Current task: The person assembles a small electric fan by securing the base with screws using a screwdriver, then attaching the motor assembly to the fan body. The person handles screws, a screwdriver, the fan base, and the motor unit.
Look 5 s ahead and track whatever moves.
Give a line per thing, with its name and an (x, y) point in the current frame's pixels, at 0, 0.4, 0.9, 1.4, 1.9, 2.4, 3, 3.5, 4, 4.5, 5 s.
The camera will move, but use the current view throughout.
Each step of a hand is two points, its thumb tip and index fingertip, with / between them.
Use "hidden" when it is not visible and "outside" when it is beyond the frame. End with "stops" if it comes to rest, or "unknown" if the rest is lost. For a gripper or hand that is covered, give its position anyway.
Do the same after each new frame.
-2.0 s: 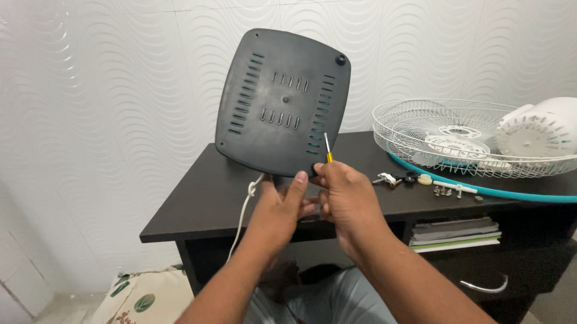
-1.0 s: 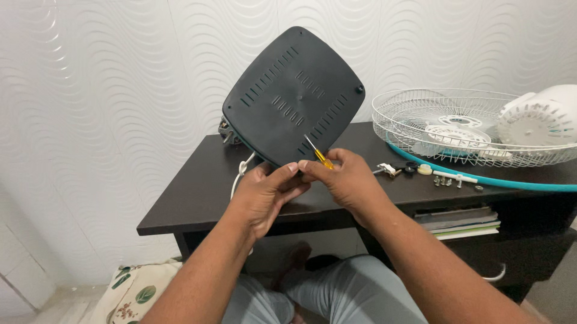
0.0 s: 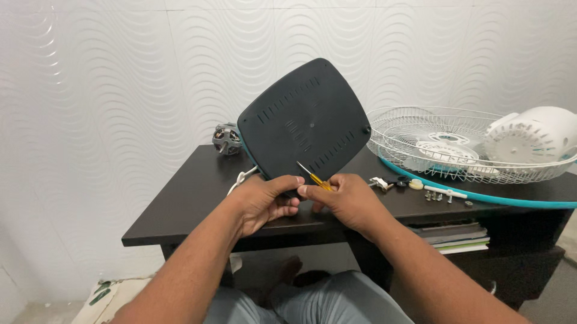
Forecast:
yellow screwdriver: (320, 183) (321, 180) (321, 182) (324, 184) (327, 201) (335, 194) (330, 187) (327, 179) (329, 182) (330, 184) (335, 194)
right hand: (302, 191)/(319, 206) (302, 187)/(320, 203) (302, 187)/(320, 200) (315, 191)/(321, 195) (334, 213)/(342, 205) (333, 203)/(333, 190) (329, 195)/(325, 178) (311, 181)/(323, 170) (316, 181)/(332, 174) (323, 186)/(341, 178) (331, 199)/(343, 184)

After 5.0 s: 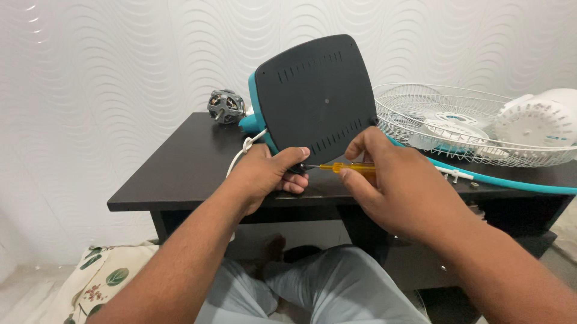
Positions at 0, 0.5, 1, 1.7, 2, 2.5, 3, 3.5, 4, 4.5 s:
yellow screwdriver: (343, 167) (332, 166) (334, 161) (340, 164) (333, 162) (328, 163) (327, 162) (333, 159) (335, 162) (338, 163)
right hand: (340, 171)/(353, 157) (332, 162)/(352, 169) (339, 158)/(353, 179) (330, 166)/(345, 159) (337, 158)/(351, 173) (337, 165)/(351, 178) (326, 158)/(345, 163) (330, 161)/(341, 150) (335, 168)/(341, 156) (327, 168)/(348, 165)

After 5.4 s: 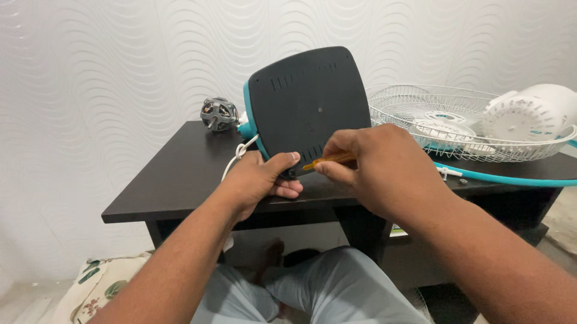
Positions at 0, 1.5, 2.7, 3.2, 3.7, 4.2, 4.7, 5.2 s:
black and teal fan base with motor: (308, 109) (318, 122) (320, 124) (318, 123) (318, 123) (316, 123) (316, 124) (293, 122)
yellow screwdriver: (322, 163) (321, 178) (329, 179) (327, 178) (318, 177) (314, 178) (310, 178) (399, 171)
black rubber foot with screw: (291, 173) (293, 180) (293, 181) (294, 179) (295, 178) (294, 180) (293, 180) (270, 178)
left hand: (295, 153)/(289, 171) (301, 160)/(292, 177) (301, 161)/(294, 178) (300, 161)/(295, 179) (301, 161)/(294, 178) (300, 161)/(297, 176) (300, 163)/(294, 180) (277, 161)/(271, 177)
right hand: (318, 168)/(330, 154) (323, 171)/(339, 188) (321, 185)/(332, 191) (313, 182)/(322, 175) (311, 185)/(318, 178) (308, 176)/(318, 176) (311, 174)/(330, 201) (382, 179)/(405, 185)

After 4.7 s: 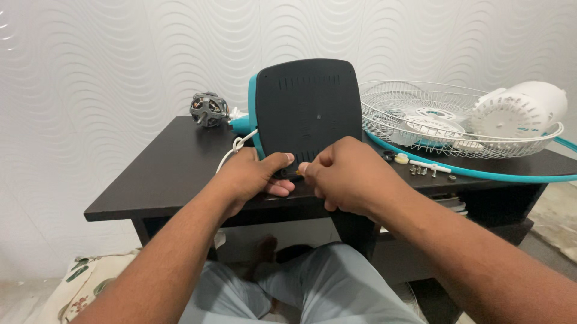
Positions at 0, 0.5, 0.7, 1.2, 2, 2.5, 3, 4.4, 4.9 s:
black and teal fan base with motor: (307, 116) (283, 114) (272, 116) (258, 118) (256, 116) (256, 116) (256, 116) (269, 132) (266, 129)
yellow screwdriver: (300, 171) (390, 163) (398, 141) (381, 148) (339, 139) (312, 161) (281, 130) (222, 84) (220, 74)
black rubber foot with screw: (284, 173) (260, 171) (239, 175) (222, 183) hidden hidden (216, 179) (243, 196) (244, 195)
black rubber foot with screw: (389, 157) hidden hidden hidden (312, 150) (287, 172) (266, 146) (207, 96) (203, 94)
left hand: (290, 156)/(285, 173) (267, 154)/(261, 171) (249, 157)/(240, 178) (217, 165)/(202, 192) (278, 147)/(289, 152) (283, 167)/(286, 161) (202, 84)/(172, 53) (237, 112)/(222, 81) (232, 113)/(219, 83)
right hand: (301, 167)/(320, 194) (373, 171)/(396, 177) (390, 154)/(396, 143) (389, 160)/(387, 148) (326, 145)/(322, 155) (298, 165)/(293, 176) (271, 144)/(269, 148) (215, 96)/(220, 95) (210, 94)/(217, 73)

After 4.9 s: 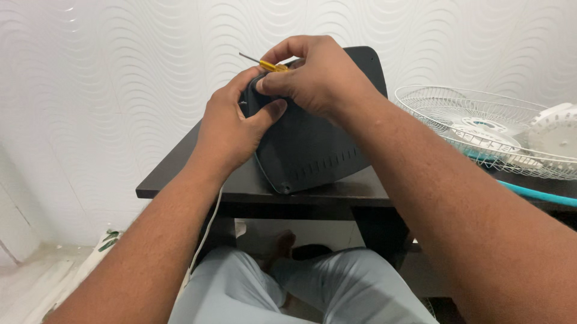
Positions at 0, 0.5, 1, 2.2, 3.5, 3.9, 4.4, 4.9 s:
black and teal fan base with motor: (316, 125) (319, 122) (318, 88) stops
yellow screwdriver: (273, 67) (288, 75) (285, 123) (264, 117) (270, 118) (273, 115) (271, 124) (275, 120)
black rubber foot with screw: (287, 189) (299, 191) hidden hidden hidden hidden hidden hidden
black rubber foot with screw: (257, 86) (261, 91) (242, 121) stops
left hand: (281, 106)/(271, 77) (272, 96)/(267, 75) (260, 114)/(245, 91) (266, 122)/(242, 93) stops
right hand: (263, 87)/(270, 67) (298, 73)/(303, 70) (274, 122)/(282, 115) (257, 124)/(272, 103) (266, 124)/(287, 116) (270, 116)/(285, 114) (264, 129)/(285, 117) (265, 118)/(285, 116)

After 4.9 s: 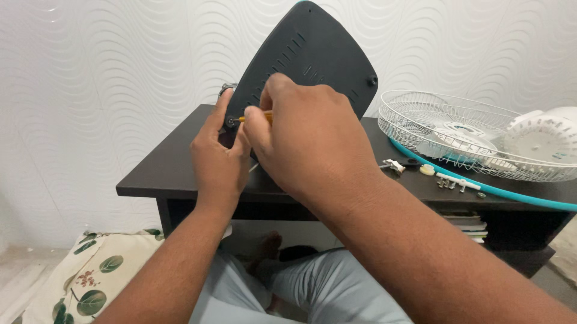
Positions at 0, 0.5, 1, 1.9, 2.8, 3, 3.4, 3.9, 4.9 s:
yellow screwdriver: (263, 116) (263, 126) (262, 137) (254, 143) (261, 140) (248, 138) (259, 140) (257, 136) (266, 135)
black rubber foot with screw: (230, 121) (228, 131) (233, 133) (232, 134) (235, 134) (234, 135) (233, 135) (233, 134) (238, 139)
left hand: (256, 121)/(230, 92) (265, 127)/(234, 102) (263, 128)/(242, 123) (267, 122)/(242, 123) (264, 132)/(243, 118) (263, 129)/(243, 119) (263, 136)/(242, 118) (258, 139)/(241, 121) (258, 131)/(242, 120)
right hand: (253, 114)/(273, 113) (254, 124)/(270, 121) (258, 127)/(278, 145) (266, 142)/(282, 164) (256, 142)/(265, 145) (261, 120)/(274, 132) (258, 151)/(269, 137) (253, 143)/(269, 138) (245, 131)/(267, 140)

